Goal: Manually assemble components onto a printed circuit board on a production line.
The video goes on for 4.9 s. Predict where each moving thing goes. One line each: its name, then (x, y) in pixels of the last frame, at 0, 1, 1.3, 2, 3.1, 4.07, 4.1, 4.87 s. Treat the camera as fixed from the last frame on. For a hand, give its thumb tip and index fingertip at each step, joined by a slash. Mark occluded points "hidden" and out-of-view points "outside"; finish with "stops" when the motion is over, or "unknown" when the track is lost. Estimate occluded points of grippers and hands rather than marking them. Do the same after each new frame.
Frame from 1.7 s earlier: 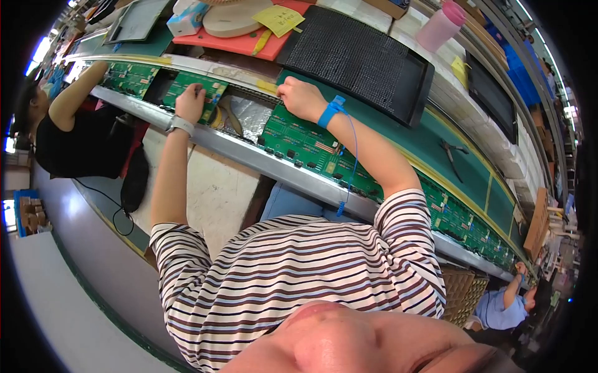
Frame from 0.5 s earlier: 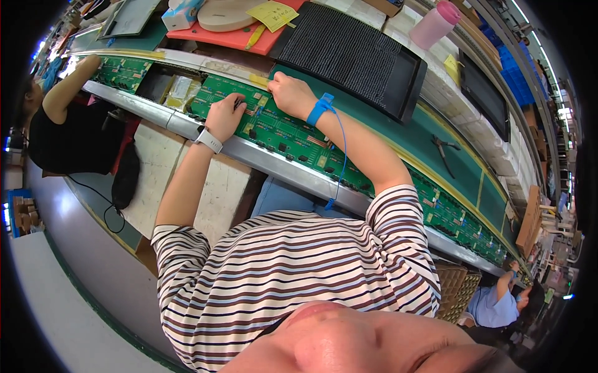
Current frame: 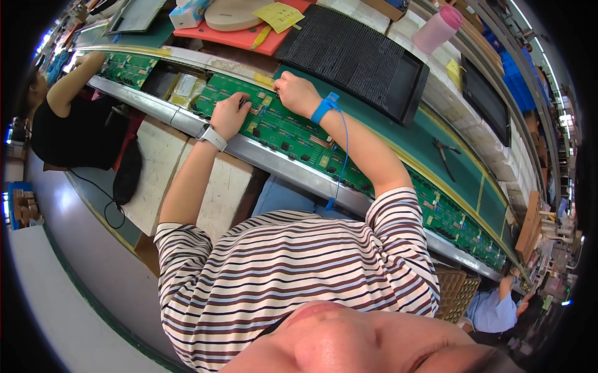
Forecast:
green circuit board: (231, 104) (261, 114) (270, 116) (274, 123) stops
bunch of small black components: (243, 101) (283, 117) (290, 118) (284, 95) (262, 93) (272, 85) (271, 85) (255, 87)
left hand: (249, 103)/(246, 96) (286, 121)/(284, 113) (294, 124)/(293, 115) (296, 95)/(298, 88) (273, 96)/(275, 87) (279, 89)/(283, 80) (277, 88)/(279, 78) (262, 86)/(262, 77)
right hand: (279, 92)/(278, 90) (314, 110)/(313, 110) (317, 120)/(315, 113) (293, 103)/(293, 97) (298, 99)/(291, 97) (281, 88)/(279, 87) (283, 88)/(281, 87) (280, 102)/(281, 100)

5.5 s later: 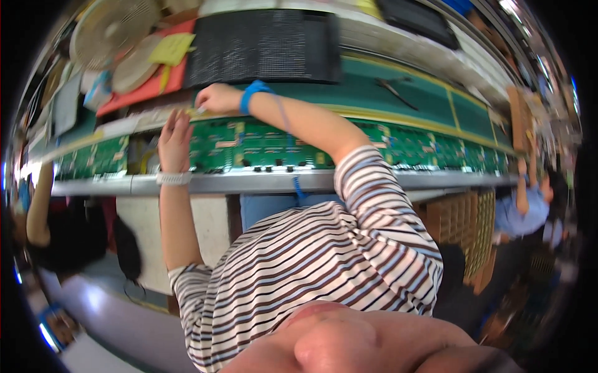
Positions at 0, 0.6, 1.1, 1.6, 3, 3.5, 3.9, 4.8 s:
green circuit board: (108, 157) (108, 157) (108, 157) (132, 160) (157, 152) (182, 148) (193, 145) (189, 147)
bunch of small black components: hidden hidden hidden hidden (307, 63) (304, 72) (304, 72) (218, 110)
left hand: (179, 119)/(177, 110) (178, 120)/(176, 112) (180, 114)/(177, 104) (164, 144)/(155, 141) (174, 143)/(168, 142) (202, 143)/(193, 140) (214, 144)/(204, 138) (223, 118)/(219, 109)
right hand: (199, 110)/(196, 109) (202, 119)/(201, 118) (184, 122)/(184, 118) (193, 113)/(191, 114) (299, 70)/(304, 63) (299, 81)/(302, 71) (300, 79)/(301, 71) (217, 118)/(218, 106)

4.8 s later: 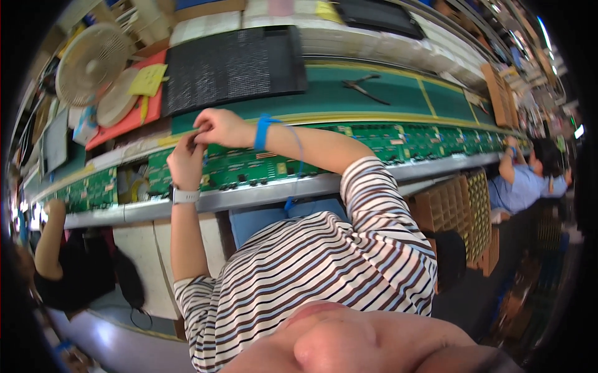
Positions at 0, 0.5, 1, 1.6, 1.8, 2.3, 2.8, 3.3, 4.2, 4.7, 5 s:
green circuit board: (101, 188) (101, 188) (101, 188) (101, 188) (101, 188) (101, 188) (101, 188) (106, 189) (132, 183) (132, 185) (139, 182)
bunch of small black components: (197, 133) (189, 139) (186, 147) (188, 146) (191, 145) (189, 145) (196, 140) hidden hidden hidden hidden
left hand: (203, 141)/(198, 133) (198, 141)/(191, 134) (194, 147)/(186, 138) (196, 145)/(191, 139) (199, 144)/(193, 140) (198, 145)/(191, 140) (202, 139)/(199, 136) (130, 178)/(105, 176) (150, 174)/(131, 168) (153, 169)/(136, 171) (164, 169)/(145, 172)
right hand: (197, 141)/(197, 130) (198, 128)/(197, 132) (219, 131)/(216, 132) (222, 135)/(219, 135) (224, 134)/(221, 133) (221, 139)/(221, 136) (201, 144)/(200, 136) (209, 129)/(207, 130) (212, 139)/(211, 139) (243, 65)/(239, 56) (263, 33)/(263, 26)

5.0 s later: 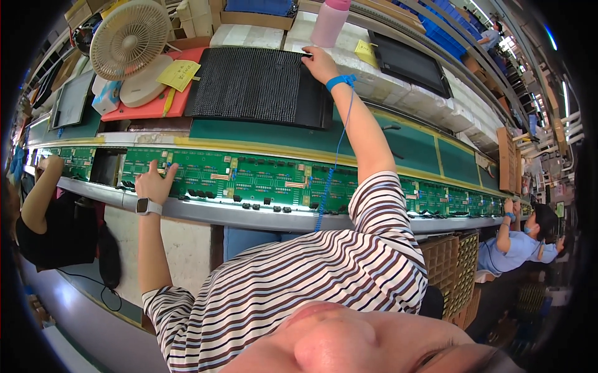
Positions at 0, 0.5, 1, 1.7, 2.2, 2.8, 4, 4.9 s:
bunch of small black components: (305, 56) (303, 58) (302, 64) (301, 68) (273, 98) (209, 149) (206, 151) (196, 148)
left hand: (175, 165)/(154, 161) (183, 168)/(161, 164) (184, 169)/(162, 165) (188, 173)/(168, 171) (197, 164)/(174, 145) (219, 152)/(215, 142) (214, 151)/(212, 149) (205, 145)/(208, 147)
right hand: (303, 59)/(304, 51) (302, 63)/(301, 54) (302, 69)/(299, 61) (304, 72)/(303, 64) (269, 108)/(267, 96) (217, 159)/(216, 133) (234, 150)/(231, 149) (227, 141)/(224, 143)

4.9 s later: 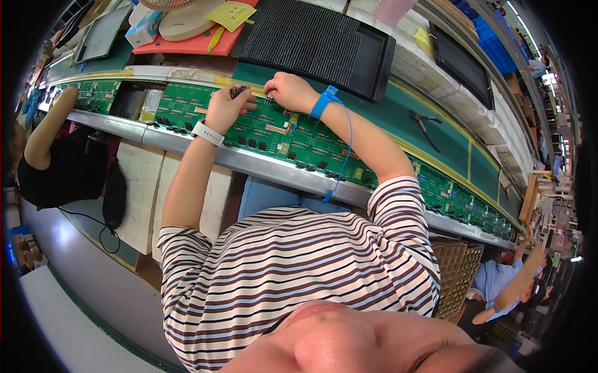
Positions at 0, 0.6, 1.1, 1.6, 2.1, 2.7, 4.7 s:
bunch of small black components: (237, 91) (231, 88) (232, 87) (237, 84) (228, 86) (231, 87) (225, 85)
left hand: (248, 90)/(250, 93) (239, 87)/(243, 86) (241, 86)/(245, 84) (247, 84)/(251, 84) (239, 87)/(239, 82) (241, 88)/(241, 83) (233, 83)/(237, 81)
right hand: (271, 92)/(266, 93) (269, 97)/(265, 96) (257, 100)/(257, 93) (247, 88)/(248, 85) (262, 88)/(258, 89) (262, 95)/(258, 93) (234, 91)/(233, 85)

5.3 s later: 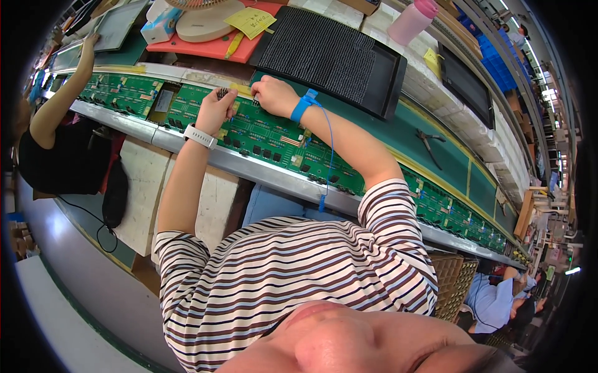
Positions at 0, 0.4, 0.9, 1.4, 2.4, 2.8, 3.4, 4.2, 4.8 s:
green circuit board: (199, 109) (199, 109) (199, 109) (199, 109) (199, 109) (199, 109) (198, 113) (194, 112) (224, 120)
bunch of small black components: (222, 93) (222, 91) (227, 91) (202, 90) (214, 85) (212, 83) (206, 107) (204, 111) (240, 124)
left hand: (235, 90)/(234, 98) (233, 88)/(236, 92) (237, 86)/(244, 88) (213, 84)/(217, 87) (218, 82)/(226, 79) (214, 83)/(220, 79) (212, 106)/(209, 101) (214, 110)/(210, 109) (247, 125)/(243, 120)
right hand: (258, 95)/(254, 95) (257, 99)/(257, 98) (237, 94)/(237, 90) (251, 93)/(246, 94) (223, 93)/(223, 85) (220, 83)/(219, 82) (222, 92)/(221, 92) (205, 98)/(206, 95) (237, 107)/(239, 105)

